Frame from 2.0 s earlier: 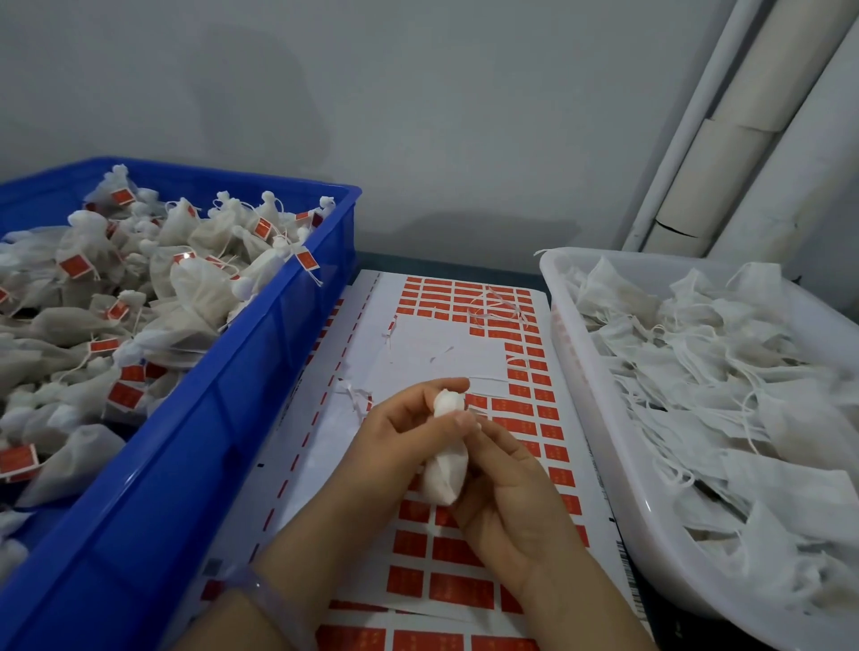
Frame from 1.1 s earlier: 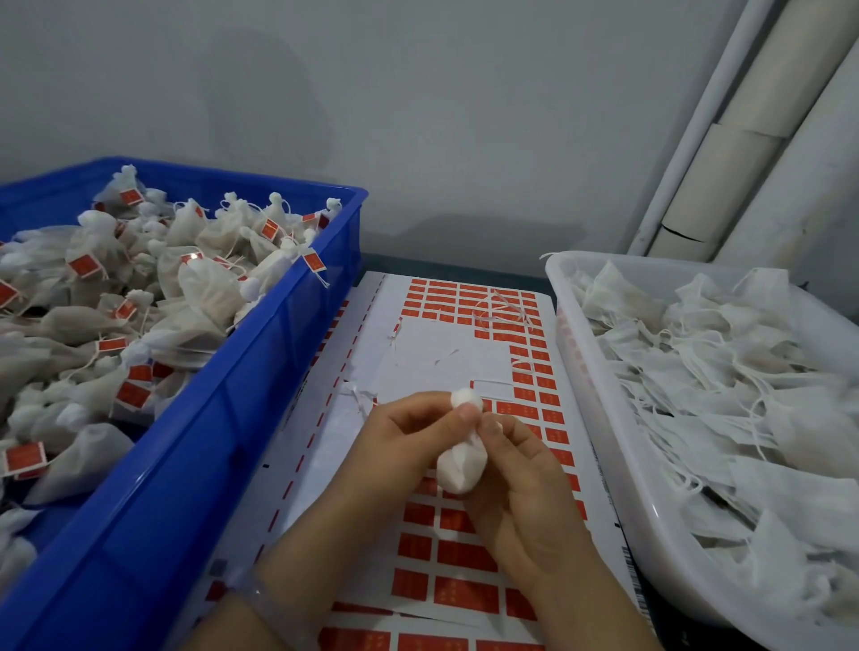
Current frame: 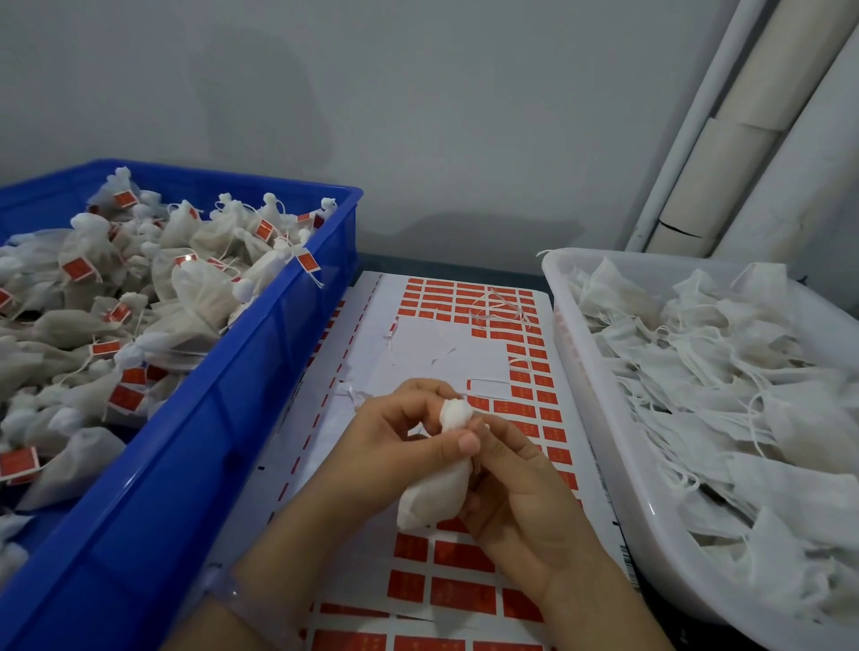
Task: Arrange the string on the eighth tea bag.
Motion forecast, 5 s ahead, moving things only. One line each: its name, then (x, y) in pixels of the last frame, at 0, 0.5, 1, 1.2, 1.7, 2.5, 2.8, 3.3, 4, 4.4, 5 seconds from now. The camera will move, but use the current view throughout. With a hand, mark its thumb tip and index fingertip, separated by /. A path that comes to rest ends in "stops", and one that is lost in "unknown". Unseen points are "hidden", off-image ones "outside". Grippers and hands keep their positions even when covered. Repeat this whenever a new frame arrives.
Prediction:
left hand: (476, 441)/(478, 432) (472, 416)/(499, 413) (457, 410)/(470, 416) (458, 416)/(453, 410) (464, 408)/(486, 421) (477, 437)/(487, 415) (508, 441)/(510, 409) (500, 466)/(504, 434) (486, 445)/(487, 401) (467, 425)/(477, 418) (461, 428)/(471, 420)
right hand: (470, 427)/(444, 416) (463, 433)/(438, 418) (485, 421)/(470, 419) (469, 436)/(451, 423) (469, 426)/(454, 409) (482, 422)/(460, 392) (487, 426)/(466, 408) (474, 433)/(452, 429) (475, 423)/(460, 422) (479, 419)/(453, 419) (470, 429)/(462, 404)

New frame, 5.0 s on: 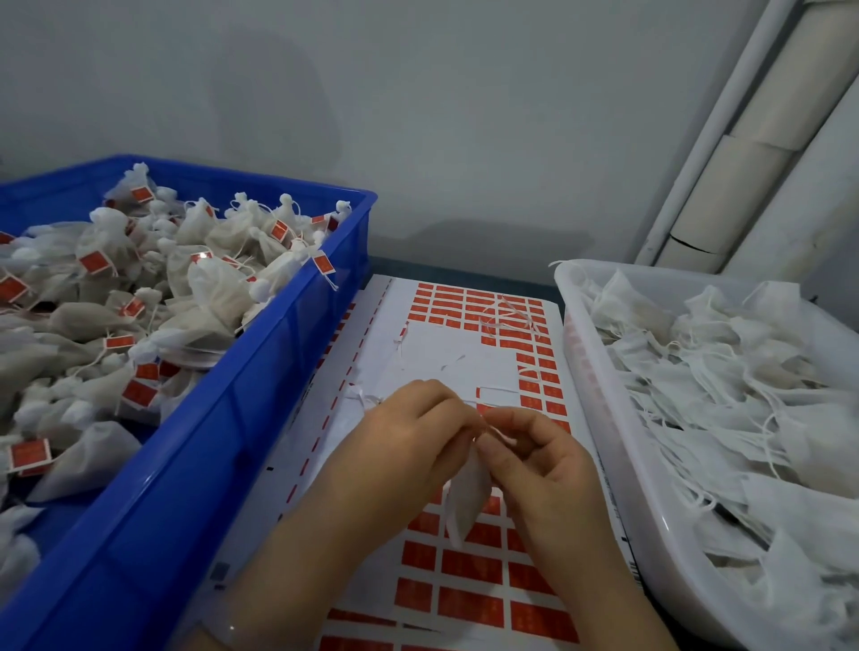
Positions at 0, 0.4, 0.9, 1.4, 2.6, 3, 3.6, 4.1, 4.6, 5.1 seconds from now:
left hand: (473, 436)/(484, 428) (473, 419)/(489, 442) (466, 419)/(485, 445) (496, 459)/(495, 431) (479, 468)/(477, 457) (482, 482)/(479, 476) (479, 494)/(486, 473) (497, 470)/(491, 466) (480, 453)/(484, 470) (498, 449)/(511, 420)
right hand: (484, 438)/(475, 412) (484, 430)/(482, 431) (465, 442)/(460, 425) (487, 425)/(486, 427) (482, 436)/(469, 439) (482, 428)/(480, 437) (478, 436)/(473, 444) (483, 432)/(481, 439) (496, 424)/(494, 436) (536, 421)/(526, 424)

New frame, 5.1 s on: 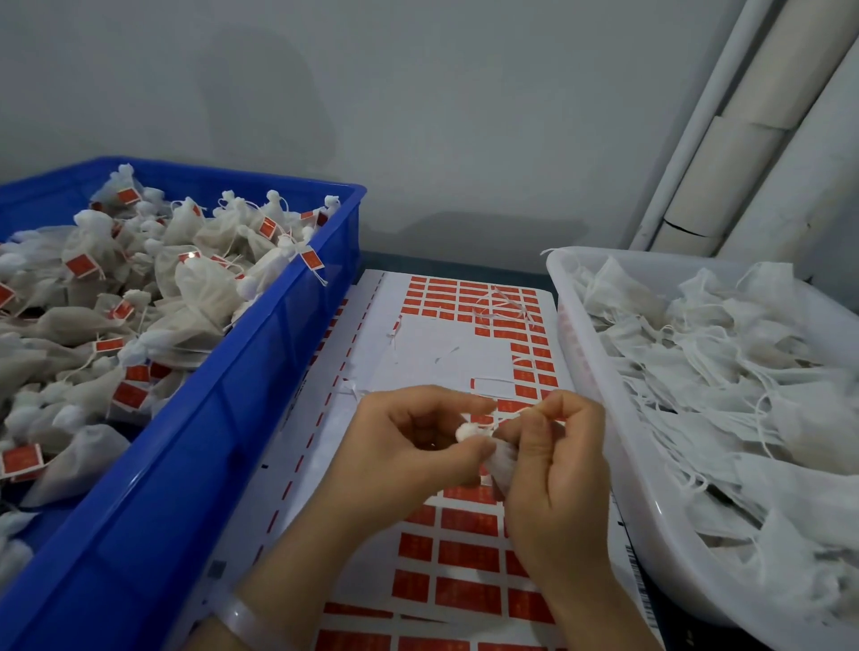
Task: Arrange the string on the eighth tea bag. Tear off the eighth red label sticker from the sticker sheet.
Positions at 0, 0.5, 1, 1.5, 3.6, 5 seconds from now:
red label sticker: hidden hidden hidden hidden (438, 446) (501, 439)
left hand: (490, 440)/(502, 410) (467, 435)/(483, 447) (462, 447)/(480, 457) (486, 465)/(486, 491) (373, 399)/(377, 414) (377, 393)/(373, 402)
right hand: (526, 410)/(517, 414) (487, 420)/(480, 432) (507, 402)/(483, 413) (500, 412)/(487, 429) (424, 430)/(416, 420) (521, 444)/(519, 432)

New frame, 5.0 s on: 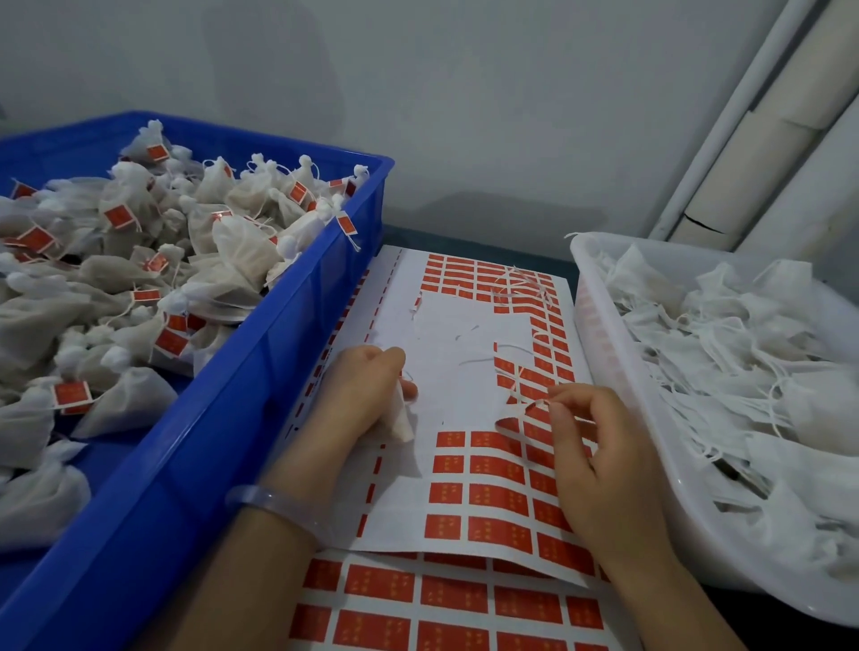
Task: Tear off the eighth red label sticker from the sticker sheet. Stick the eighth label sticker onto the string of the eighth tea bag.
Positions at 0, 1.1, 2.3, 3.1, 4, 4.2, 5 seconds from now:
red label sticker: (526, 404) (473, 398) (466, 346) (488, 403) (542, 386) (512, 391) (501, 396)
left hand: (401, 360)/(398, 368) (474, 382)/(448, 378) (450, 340)/(423, 347) (459, 351)/(471, 359) (497, 411)/(521, 387) (501, 414)/(524, 358) (513, 442)/(538, 365)
right hand: (547, 409)/(543, 399) (494, 406)/(514, 369) (501, 330)/(467, 346) (505, 398)/(469, 387) (547, 378)/(519, 371) (525, 379)/(504, 384) (506, 388)/(500, 399)

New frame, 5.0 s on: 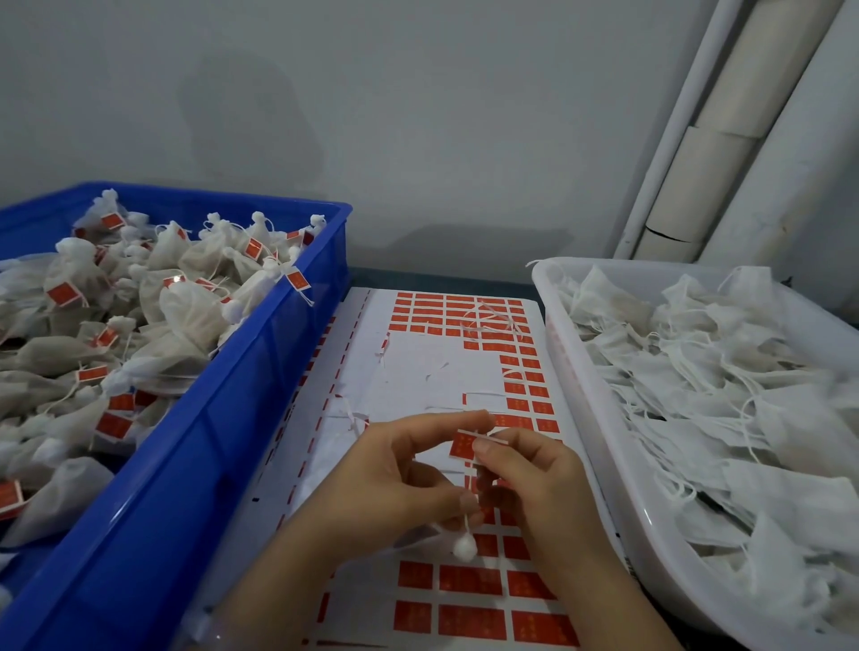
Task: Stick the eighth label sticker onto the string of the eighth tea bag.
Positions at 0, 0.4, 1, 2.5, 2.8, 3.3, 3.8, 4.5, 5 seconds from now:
red label sticker: (467, 446) (465, 448) (460, 451) (448, 438) (453, 445) (452, 438) (463, 434) (462, 437) (458, 445)
left hand: (482, 497)/(498, 411) (481, 498)/(499, 417) (480, 501)/(506, 413) (461, 454)/(473, 451) (466, 456)/(485, 420) (453, 443)/(464, 425) (454, 439)/(462, 428) (460, 442)/(462, 428) (451, 443)/(455, 436)
right hand: (472, 435)/(466, 448) (463, 437)/(465, 449) (458, 440)/(450, 434) (470, 453)/(455, 432) (461, 455)/(449, 409) (470, 452)/(459, 443) (462, 441)/(465, 440) (466, 438)/(464, 444) (459, 444)/(462, 446)

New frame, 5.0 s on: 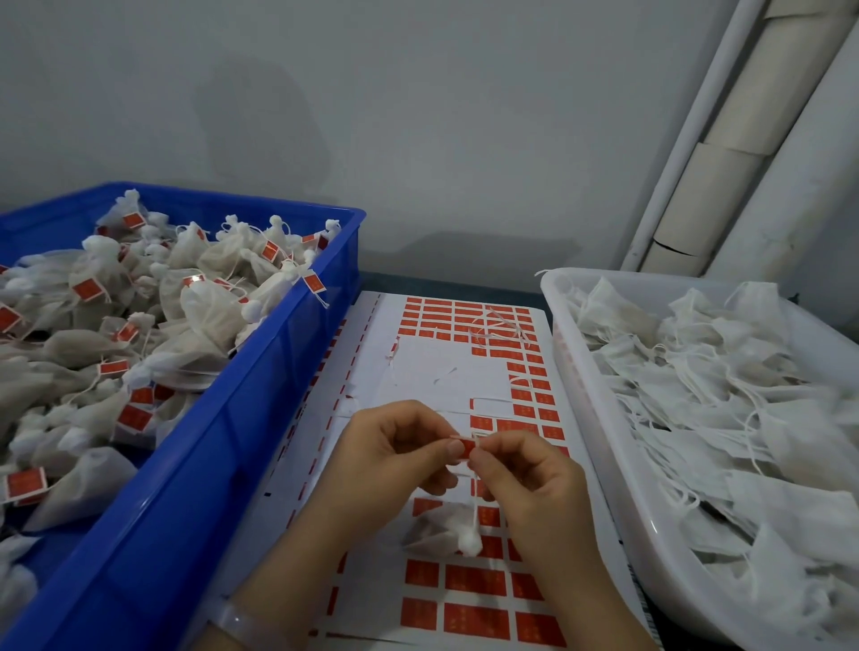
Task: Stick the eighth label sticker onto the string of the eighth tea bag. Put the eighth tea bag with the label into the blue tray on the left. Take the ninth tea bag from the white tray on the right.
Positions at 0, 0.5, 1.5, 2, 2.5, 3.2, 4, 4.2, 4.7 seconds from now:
red label sticker: (467, 447) (465, 447) (466, 403) (255, 240) (196, 370) stops
left hand: (460, 445)/(464, 438) (462, 445)/(466, 442) (397, 391)/(412, 388) unknown
right hand: (467, 447)/(471, 448) (467, 446)/(468, 441) (460, 413)/(462, 411) (268, 245)/(264, 222) (329, 293)/(336, 270) (598, 386)/(589, 381) (614, 331)/(630, 318) (647, 278)/(641, 257) (448, 364)/(441, 331)

